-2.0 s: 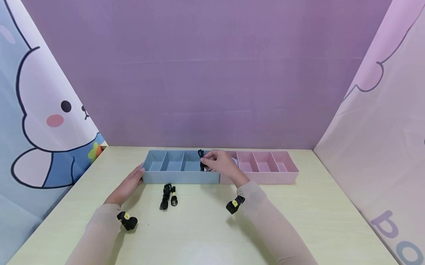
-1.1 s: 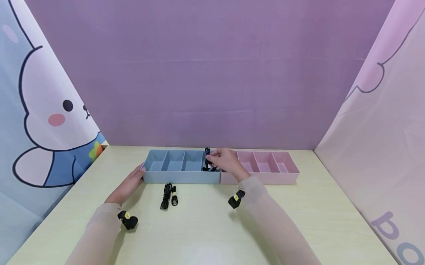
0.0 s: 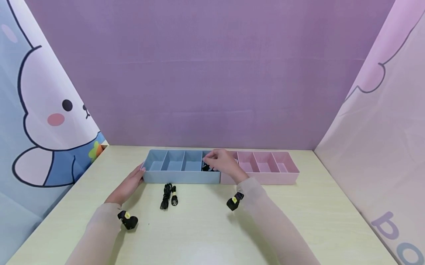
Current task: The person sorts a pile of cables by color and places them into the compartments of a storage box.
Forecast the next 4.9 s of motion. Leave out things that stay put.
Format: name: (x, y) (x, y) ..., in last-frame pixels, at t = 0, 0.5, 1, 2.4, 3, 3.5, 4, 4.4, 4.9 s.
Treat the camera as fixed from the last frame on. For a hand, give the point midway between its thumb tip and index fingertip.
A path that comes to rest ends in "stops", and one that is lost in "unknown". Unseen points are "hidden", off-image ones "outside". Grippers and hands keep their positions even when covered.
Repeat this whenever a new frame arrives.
right hand: (202, 160) (199, 164) (197, 167) (182, 185) (179, 189) (177, 191) (176, 193) (174, 194) (172, 195)

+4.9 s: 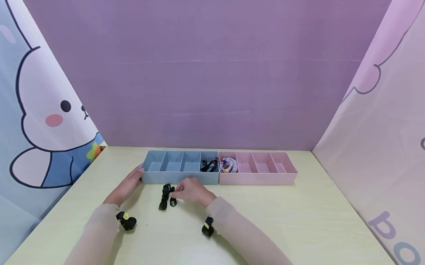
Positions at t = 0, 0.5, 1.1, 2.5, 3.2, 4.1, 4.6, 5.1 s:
small bundled black cable: (173, 197) (173, 197) (175, 197) (176, 196) (176, 194) (176, 191) (177, 188) (178, 185)
right hand: (171, 196) (173, 198) (175, 198) (172, 196) (172, 194) (173, 191) (173, 189) (176, 186)

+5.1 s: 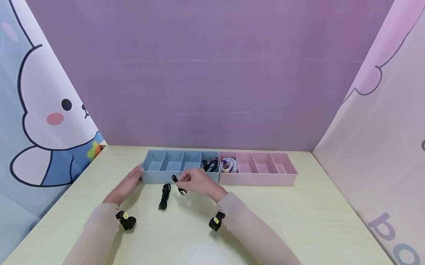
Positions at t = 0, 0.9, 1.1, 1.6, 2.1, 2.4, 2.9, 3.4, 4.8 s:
small bundled black cable: (179, 185) (189, 175) (193, 173) (199, 170) (204, 167) (206, 163) (209, 160) (209, 159) hidden
right hand: (176, 185) (186, 175) (190, 173) (196, 170) (201, 168) (205, 163) (208, 160) (208, 159) (197, 163)

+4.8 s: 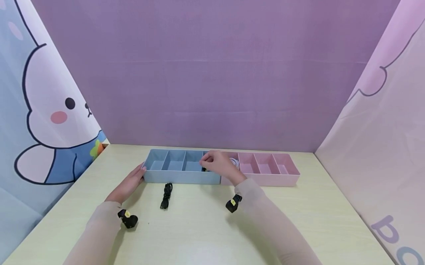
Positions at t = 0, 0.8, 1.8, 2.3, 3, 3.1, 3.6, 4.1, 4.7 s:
right hand: (198, 163) (187, 173) (174, 187) (171, 193) (168, 195) (167, 194) (164, 195) (167, 201) (165, 199)

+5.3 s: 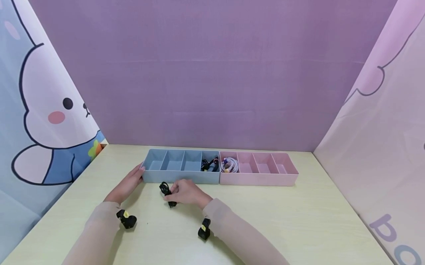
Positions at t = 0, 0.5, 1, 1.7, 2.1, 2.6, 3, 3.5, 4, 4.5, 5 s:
thick bundled black cable: (168, 194) (169, 193) (170, 191) (172, 188) (173, 186) (178, 181) (183, 177) (189, 174) (198, 168) (206, 162) (207, 159)
right hand: (166, 197) (167, 195) (168, 193) (170, 190) (172, 188) (176, 183) (181, 179) (188, 176) (197, 171) (204, 165) (206, 162)

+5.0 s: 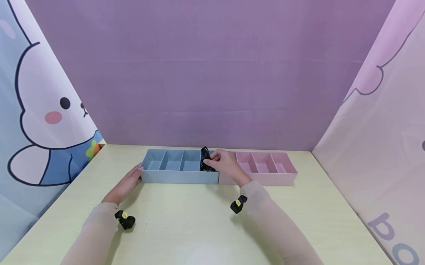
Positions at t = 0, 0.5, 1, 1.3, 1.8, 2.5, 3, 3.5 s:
right hand: (205, 162) (207, 159) (208, 157) (208, 157) (209, 158) (215, 162) (223, 165) (230, 168)

